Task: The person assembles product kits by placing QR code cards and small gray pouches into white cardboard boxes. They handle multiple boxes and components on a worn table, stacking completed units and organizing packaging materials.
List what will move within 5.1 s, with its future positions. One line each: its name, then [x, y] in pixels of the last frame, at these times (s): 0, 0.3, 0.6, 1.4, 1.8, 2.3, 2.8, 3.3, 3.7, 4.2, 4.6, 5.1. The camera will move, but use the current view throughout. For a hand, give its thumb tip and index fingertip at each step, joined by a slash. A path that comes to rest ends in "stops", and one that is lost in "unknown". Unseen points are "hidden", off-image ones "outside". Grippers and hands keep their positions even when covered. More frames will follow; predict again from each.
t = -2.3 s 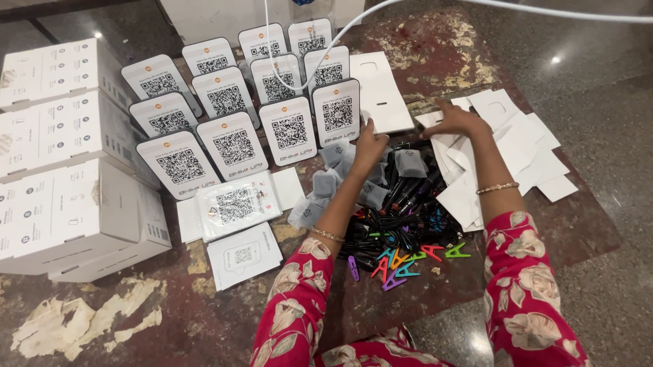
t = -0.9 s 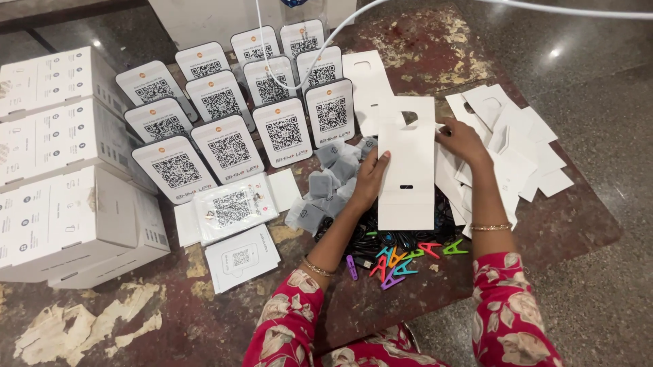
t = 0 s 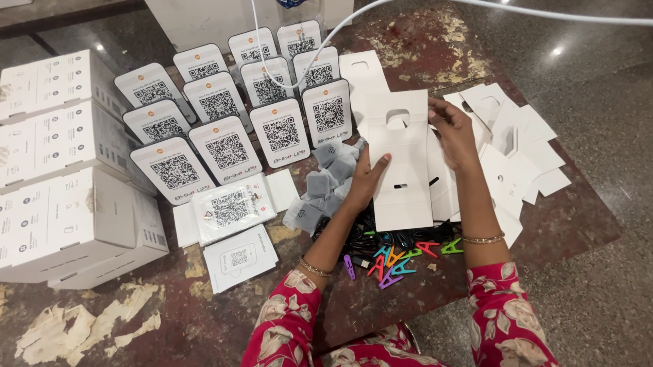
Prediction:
white slotted cardboard inserts held together: [400, 160] [397, 153] [443, 101] [415, 113] [413, 113] [399, 99] [368, 86] [368, 85] [368, 87] [369, 89] [366, 82] [366, 82]
white slotted cardboard insert: hidden hidden hidden hidden hidden hidden [464, 141] [464, 141] [464, 141] [464, 141] [451, 159] [449, 153]
left hand: [388, 155]/[384, 140] [381, 151]/[369, 135] [381, 152]/[383, 138] [387, 153]/[392, 152] [386, 153]/[392, 153] [393, 158]/[383, 134] [378, 153]/[358, 135] [377, 152]/[357, 138] [377, 149]/[358, 138] [377, 149]/[360, 138] [377, 149]/[361, 136] [383, 150]/[370, 133]
right hand: [429, 111]/[425, 100] [409, 144]/[417, 117] [450, 107]/[458, 84] [428, 125]/[434, 99] [429, 114]/[436, 96] [426, 111]/[427, 90] [391, 89]/[385, 81] [390, 89]/[384, 84] [396, 93]/[396, 93] [397, 101]/[390, 82] [423, 119]/[440, 93] [420, 121]/[446, 84]

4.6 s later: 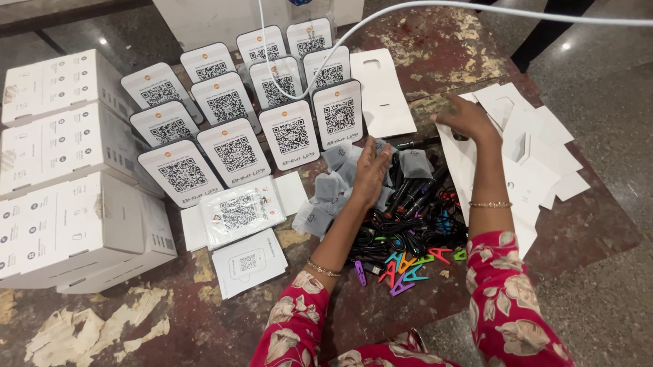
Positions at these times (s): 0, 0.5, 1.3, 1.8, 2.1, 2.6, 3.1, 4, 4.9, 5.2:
white slotted cardboard insert: [462, 163] [461, 158] [427, 117] [415, 105] [424, 119] [407, 87] [383, 90] stops
left hand: [386, 152]/[370, 138] [392, 153]/[379, 135] [408, 163]/[414, 149] [374, 149]/[396, 147] [391, 154]/[397, 146] [392, 153]/[382, 133] [392, 152]/[371, 138] [393, 152]/[369, 140] [393, 154]/[370, 136] [392, 153]/[373, 132]
right hand: [434, 121]/[451, 95] [431, 124]/[457, 86] [466, 80]/[433, 72] [432, 96]/[431, 86] [438, 100]/[438, 88] [426, 89]/[426, 74] [399, 83]/[397, 78] [404, 95]/[405, 90] [452, 132]/[451, 105] [506, 186]/[516, 145]

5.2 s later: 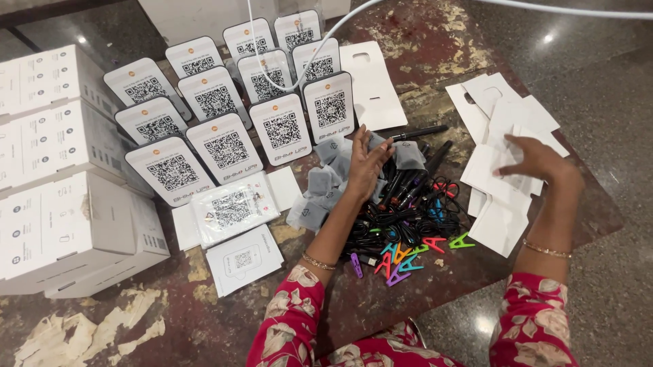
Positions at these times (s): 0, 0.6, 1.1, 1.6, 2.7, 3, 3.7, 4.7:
white T-shaped cardboard insert with round hole: [502, 185] [501, 174] [439, 149] [424, 137] [409, 96] [391, 80] [381, 84] [446, 52]
left hand: [383, 146]/[362, 126] [385, 146]/[370, 125] [398, 152]/[395, 131] [395, 147]/[393, 134] [389, 145]/[380, 123] [387, 148]/[366, 123] [384, 147]/[365, 131] [381, 142]/[361, 127]
right hand: [496, 175]/[504, 134] [480, 151]/[492, 140] [445, 118]/[441, 114] [477, 92]/[443, 87] [431, 115]/[433, 91] [411, 90]/[416, 71] [400, 90]/[405, 77] [482, 19]/[474, 10]

